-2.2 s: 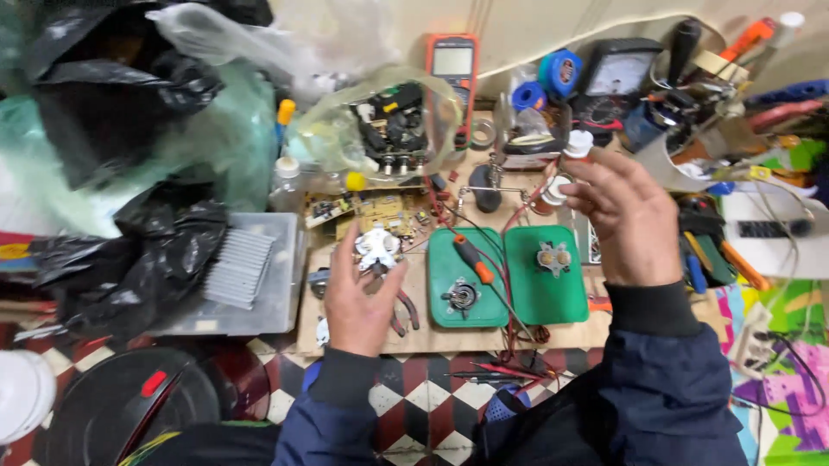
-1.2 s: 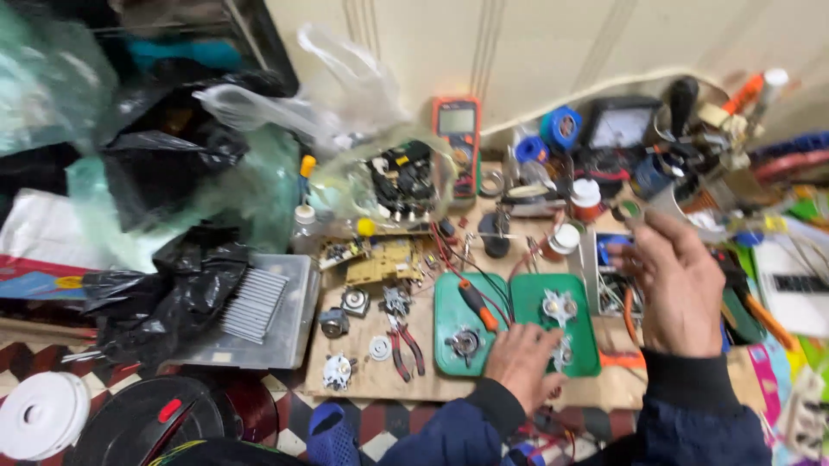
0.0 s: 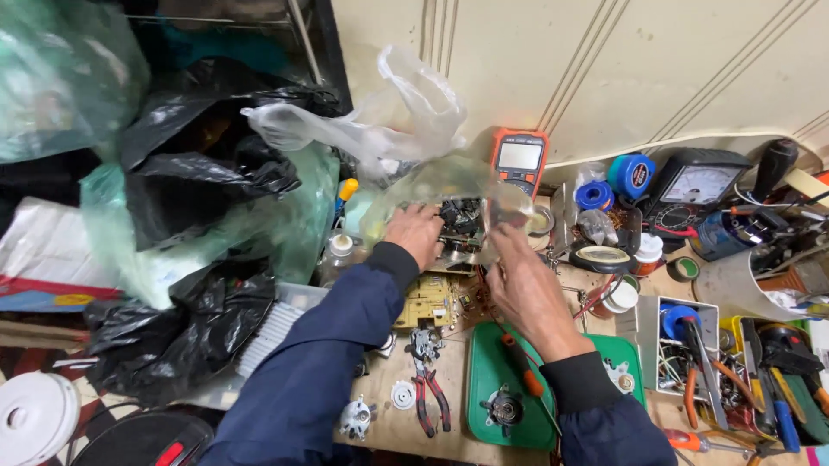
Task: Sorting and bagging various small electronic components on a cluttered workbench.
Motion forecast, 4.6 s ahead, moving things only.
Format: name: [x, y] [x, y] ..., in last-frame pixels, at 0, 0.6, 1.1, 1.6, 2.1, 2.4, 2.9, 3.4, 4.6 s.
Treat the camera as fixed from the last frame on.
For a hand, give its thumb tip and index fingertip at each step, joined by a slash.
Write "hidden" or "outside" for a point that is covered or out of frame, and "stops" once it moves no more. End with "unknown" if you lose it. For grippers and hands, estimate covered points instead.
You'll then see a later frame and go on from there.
clear yellowish bag of components: [451, 217] [445, 212] [443, 210] [437, 212] [438, 211] [433, 212] [434, 210] [435, 211] [452, 207]
left hand: [442, 245]/[437, 227] [408, 259]/[399, 186] [410, 267]/[396, 197] [414, 259]/[365, 246] [395, 238]/[405, 206] [400, 245]/[381, 212] [407, 233]/[380, 206] [422, 229]/[405, 166] [447, 168]/[427, 169]
right hand: [497, 268]/[489, 230] [510, 233]/[531, 176] [509, 241]/[522, 182] [504, 244]/[513, 183] [507, 243]/[521, 179] [512, 244]/[527, 181] [522, 242]/[536, 178] [520, 244]/[533, 180] [536, 228]/[544, 177]

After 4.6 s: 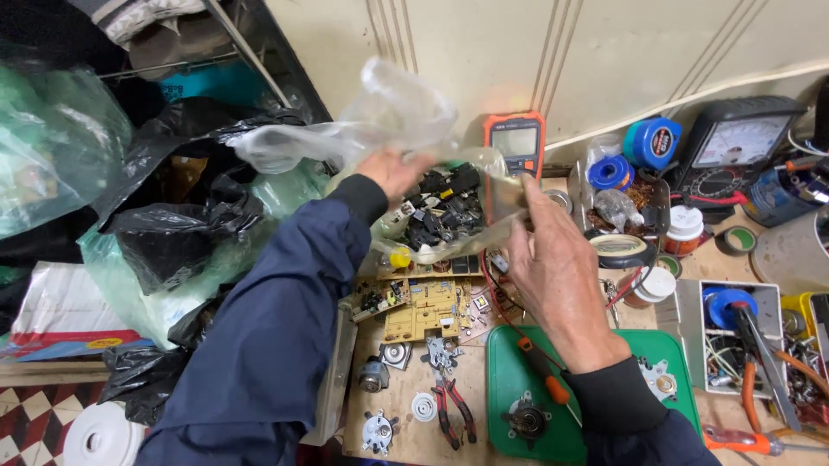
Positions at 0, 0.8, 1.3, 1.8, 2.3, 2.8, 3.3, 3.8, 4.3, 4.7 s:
left hand: [432, 163]/[415, 165] [450, 205]/[449, 169] [452, 195]/[441, 180] [401, 183]/[403, 181] [417, 230]/[411, 218] [418, 203]/[403, 195] [434, 276]/[430, 257] [449, 289]/[448, 262] [450, 248]/[447, 239] [435, 169]/[437, 166]
right hand: [521, 225]/[524, 167] [500, 204]/[494, 179] [518, 181]/[512, 167] [524, 182]/[524, 165] [528, 181]/[527, 164] [521, 190]/[516, 172] [519, 210]/[516, 197] [526, 226]/[523, 217] [539, 219]/[546, 220] [525, 230]/[529, 223]

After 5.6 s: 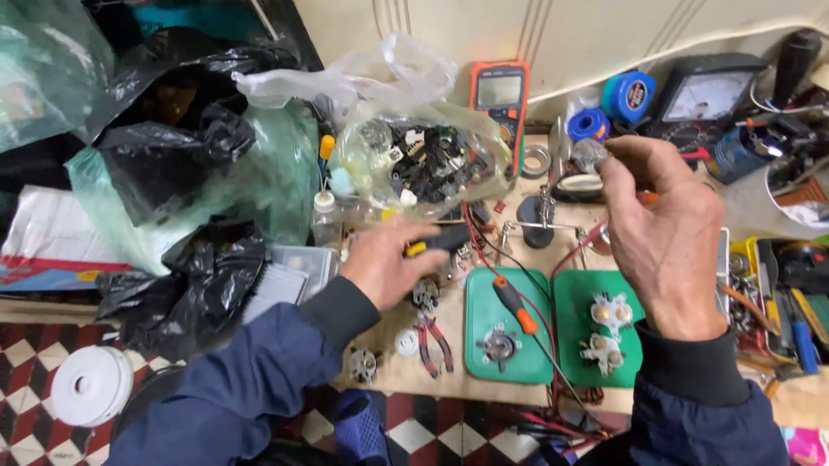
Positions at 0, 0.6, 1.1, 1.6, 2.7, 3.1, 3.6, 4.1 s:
black plastic switch part: [443, 239] [485, 288] stops
left hand: [437, 257]/[435, 231] [438, 307]/[444, 284] [429, 401]/[444, 398] [444, 391]/[450, 382] [452, 400]/[432, 361] [449, 395]/[433, 360] [441, 400]/[429, 359] [426, 388]/[404, 360]
right hand: [609, 167]/[611, 149] [636, 319]/[636, 296] [488, 373]/[499, 330] [487, 360]/[504, 330] outside/[416, 432] outside/[419, 424] outside/[420, 429] [422, 454]/[423, 414]

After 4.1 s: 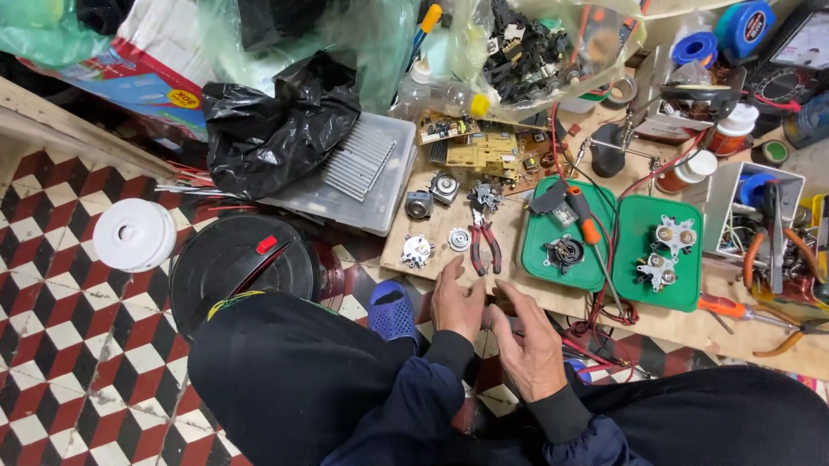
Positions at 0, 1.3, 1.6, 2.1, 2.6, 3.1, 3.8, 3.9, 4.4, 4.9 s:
kettle thermostat with two brass discs: [674, 236] [674, 236] [674, 236] [674, 236] [674, 236] [674, 236] [674, 236] [674, 236] [674, 231] [707, 252]
left hand: [480, 285]/[461, 258] [543, 263]/[540, 226] [582, 270]/[566, 227] [576, 266]/[568, 232] [578, 265]/[570, 232] [579, 264]/[570, 233] [580, 264]/[570, 233] [580, 264]/[570, 233] [582, 262]/[573, 230] [584, 261]/[570, 223]
right hand: [493, 318]/[500, 284] [653, 277]/[705, 263] [635, 277]/[676, 262] [692, 291]/[681, 292] [687, 289]/[677, 288] [689, 293]/[676, 287] [647, 286]/[683, 272] [638, 289]/[680, 264] [651, 233]/[692, 221] [759, 258]/[722, 243]

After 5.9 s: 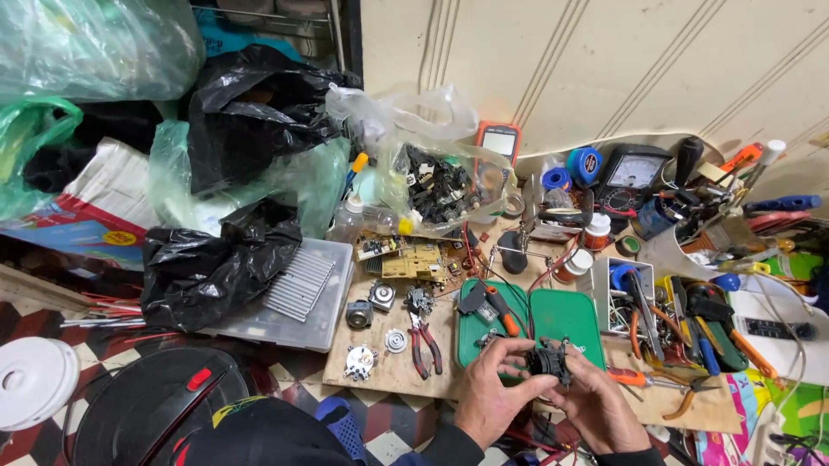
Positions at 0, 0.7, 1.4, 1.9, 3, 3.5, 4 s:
kettle thermostat with two brass discs: [548, 361] [536, 356] [533, 347] [569, 307] [553, 309] stops
dark metal-plated kettle thermostat: [418, 300] [418, 300] [418, 300] [426, 303] [436, 309] stops
shiny white-plated kettle thermostat: [360, 362] [360, 362] [360, 362] [360, 362] [361, 354] [360, 356] [373, 347]
left hand: [548, 382]/[532, 349] [528, 379]/[518, 346] [518, 368]/[507, 334] [429, 309]/[409, 306] [348, 362]/[338, 344] [374, 355]/[350, 340] [355, 347]/[363, 342]
right hand: [575, 363]/[553, 347] [559, 356]/[538, 342] [523, 353]/[520, 338] [556, 320]/[568, 286] [480, 363]/[481, 339] [424, 409]/[425, 391] [414, 395]/[414, 380]

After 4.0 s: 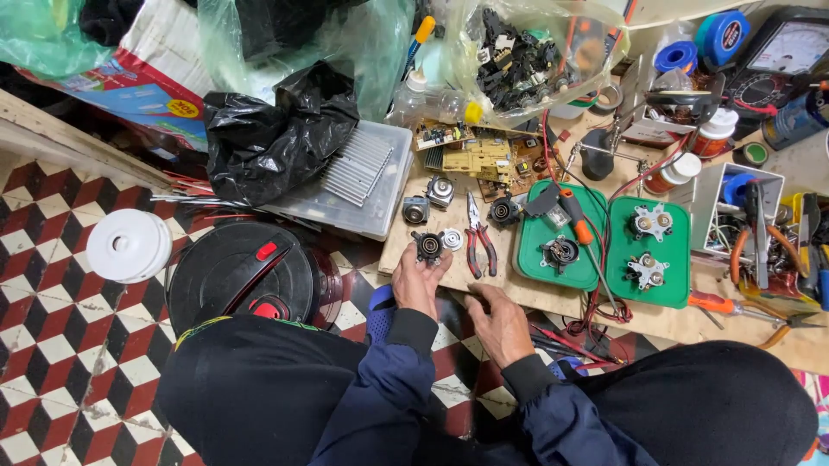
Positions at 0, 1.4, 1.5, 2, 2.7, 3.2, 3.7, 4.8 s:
shiny white-plated kettle thermostat: [429, 246] [468, 257] [468, 258] [474, 259] [491, 263] [488, 267] [485, 280] [507, 291]
white round connector: [451, 238] [481, 257] [481, 258] [483, 265] [508, 267] [505, 273] [501, 281] hidden
left hand: [412, 243]/[419, 240] [459, 258]/[460, 250] [461, 261]/[457, 248] [470, 260]/[468, 242] [499, 288]/[475, 245] [495, 282]/[479, 250] [486, 284]/[476, 266] [514, 312]/[517, 260]
right hand: [470, 297]/[470, 283] [480, 272]/[497, 257] [479, 273]/[501, 243] [477, 282]/[493, 250] [515, 273]/[503, 253] [511, 287]/[509, 259] [503, 298]/[505, 269] [514, 290]/[505, 280]

